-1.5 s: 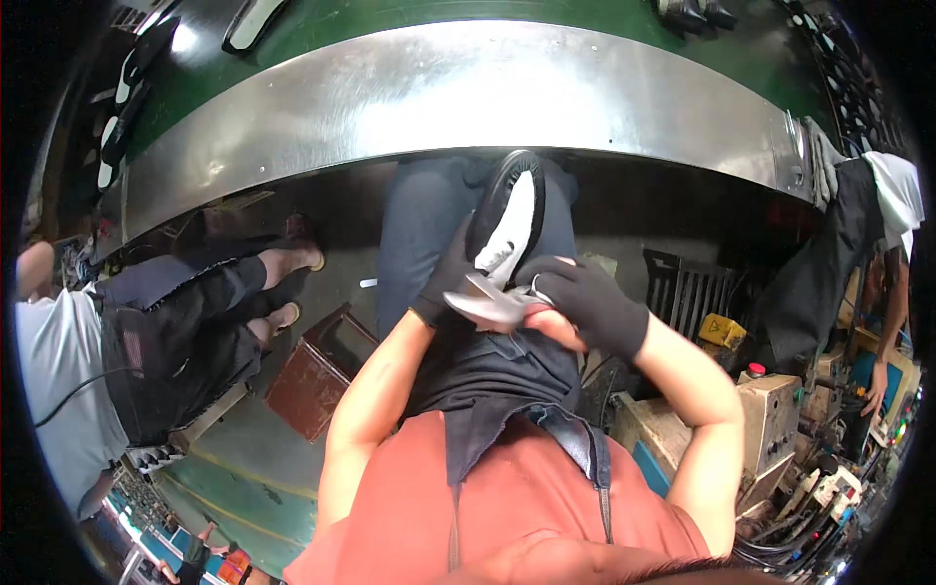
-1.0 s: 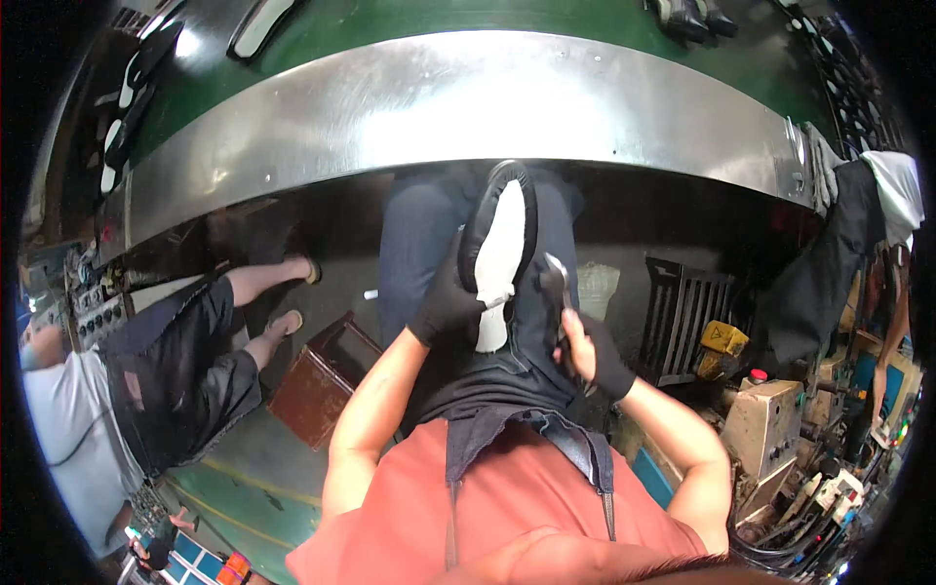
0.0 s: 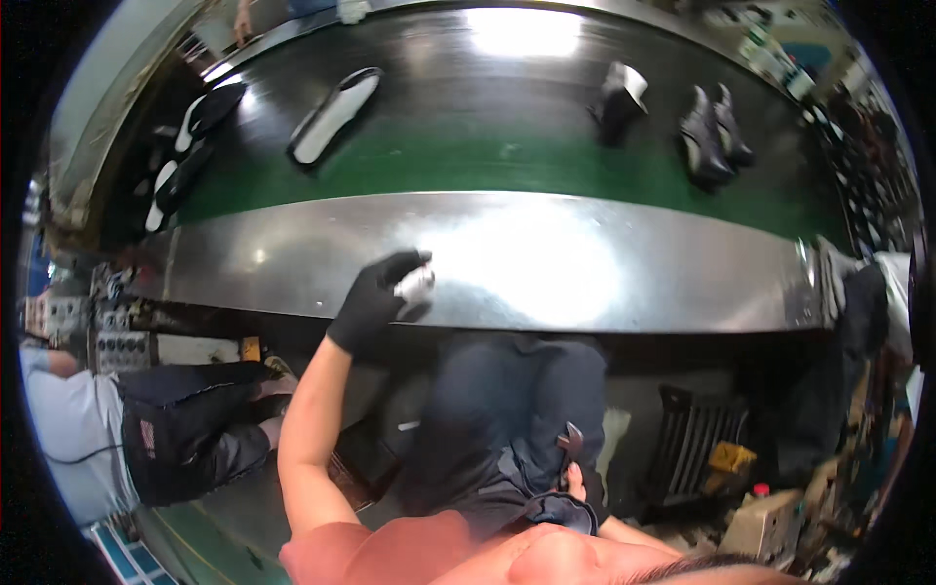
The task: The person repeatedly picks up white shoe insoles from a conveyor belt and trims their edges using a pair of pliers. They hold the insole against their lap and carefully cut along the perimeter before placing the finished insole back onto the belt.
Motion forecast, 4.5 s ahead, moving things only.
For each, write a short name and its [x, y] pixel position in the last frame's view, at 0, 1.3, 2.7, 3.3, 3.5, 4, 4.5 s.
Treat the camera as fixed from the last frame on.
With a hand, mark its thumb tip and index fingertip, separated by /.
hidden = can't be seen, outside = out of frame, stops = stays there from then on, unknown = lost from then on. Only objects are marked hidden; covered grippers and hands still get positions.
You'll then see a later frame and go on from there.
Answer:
black shoe with white insole: [335, 116] [451, 382] [514, 424] [513, 433] [502, 500] [513, 504] [518, 426]
metal lasting pliers: [570, 452] [585, 447] [518, 417] [522, 420] [526, 421] [537, 423] [548, 426]
left hand: [424, 283]/[423, 256] [422, 364]/[419, 311] [494, 352]/[530, 370] [492, 378]/[533, 384] [451, 456]/[521, 435] [502, 480]/[532, 475] [499, 402]/[507, 383]
right hand: [570, 465]/[558, 482] [584, 461]/[561, 475] [523, 441]/[505, 452] [517, 448]/[516, 443] [521, 520]/[528, 504] [523, 538]/[532, 520] [546, 457]/[540, 468]

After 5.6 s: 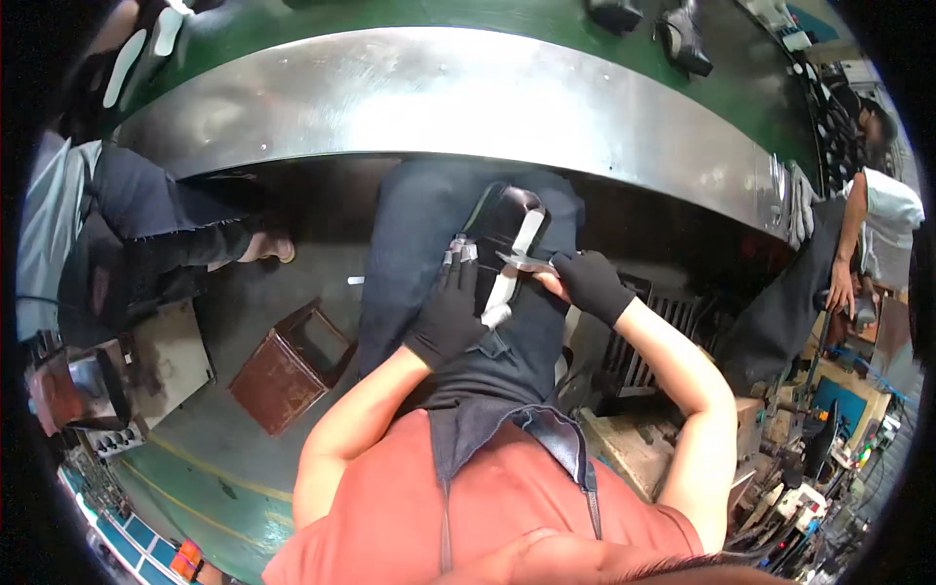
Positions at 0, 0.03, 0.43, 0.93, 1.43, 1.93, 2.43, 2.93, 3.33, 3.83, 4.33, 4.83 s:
black shoe with white insole: [505, 256] [503, 257] [494, 254] [496, 275] [498, 269] [495, 269] [494, 267] [496, 267] [488, 264] [484, 266] [411, 288] [505, 264]
metal lasting pliers: [529, 265] [528, 264] [535, 255] [524, 321] [502, 316] [495, 332] [525, 265] [521, 266] [519, 268] [520, 315] [563, 329] [498, 324]
left hand: [492, 294]/[469, 250] [492, 289]/[468, 247] [493, 254]/[462, 216] [458, 313]/[462, 301] [494, 333]/[469, 290] [495, 344]/[463, 289] [506, 300]/[458, 244] [484, 285]/[461, 239] [467, 227]/[467, 211] [485, 307]/[445, 253] [397, 283]/[363, 221] [489, 333]/[452, 277]
right hand: [539, 283]/[559, 278] [537, 278]/[557, 272] [561, 274]/[593, 266] [532, 340]/[536, 346] [509, 345]/[534, 330] [516, 345]/[533, 336] [549, 278]/[573, 278] [542, 281]/[551, 275] [544, 285]/[558, 290] [541, 333]/[537, 341] [569, 358]/[567, 374] [519, 337]/[540, 333]

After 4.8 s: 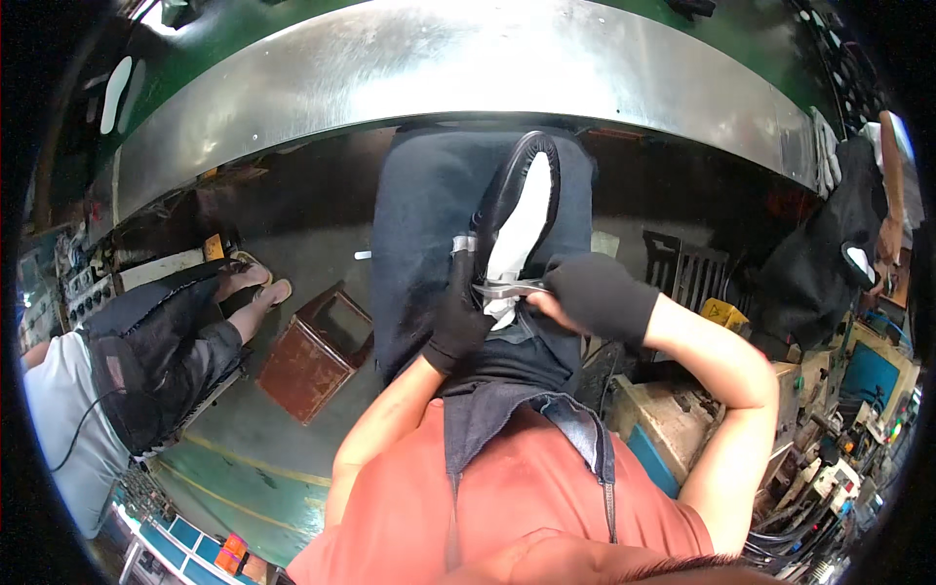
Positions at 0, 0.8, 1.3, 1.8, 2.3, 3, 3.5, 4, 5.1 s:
black shoe with white insole: [516, 224] [485, 206] [505, 208] [494, 213] [483, 206] [479, 208] [505, 205] [507, 213] outside
metal lasting pliers: [512, 288] [468, 352] [507, 239] [538, 258] [503, 257] [476, 291] [456, 359] [536, 247] [564, 275]
left hand: [506, 300]/[461, 243] [459, 228]/[481, 220] [457, 197]/[502, 205] [486, 256]/[454, 222] [482, 268]/[461, 234] [463, 250]/[456, 230] [507, 248]/[483, 181] [508, 227]/[496, 200] [512, 182]/[514, 147]
right hand: [535, 301]/[560, 295] [491, 331]/[500, 312] [531, 264]/[548, 262] [570, 277]/[584, 277] [527, 265]/[549, 244] [505, 303]/[520, 287] [498, 343]/[512, 308] [557, 294]/[560, 305] [567, 293]/[551, 318]

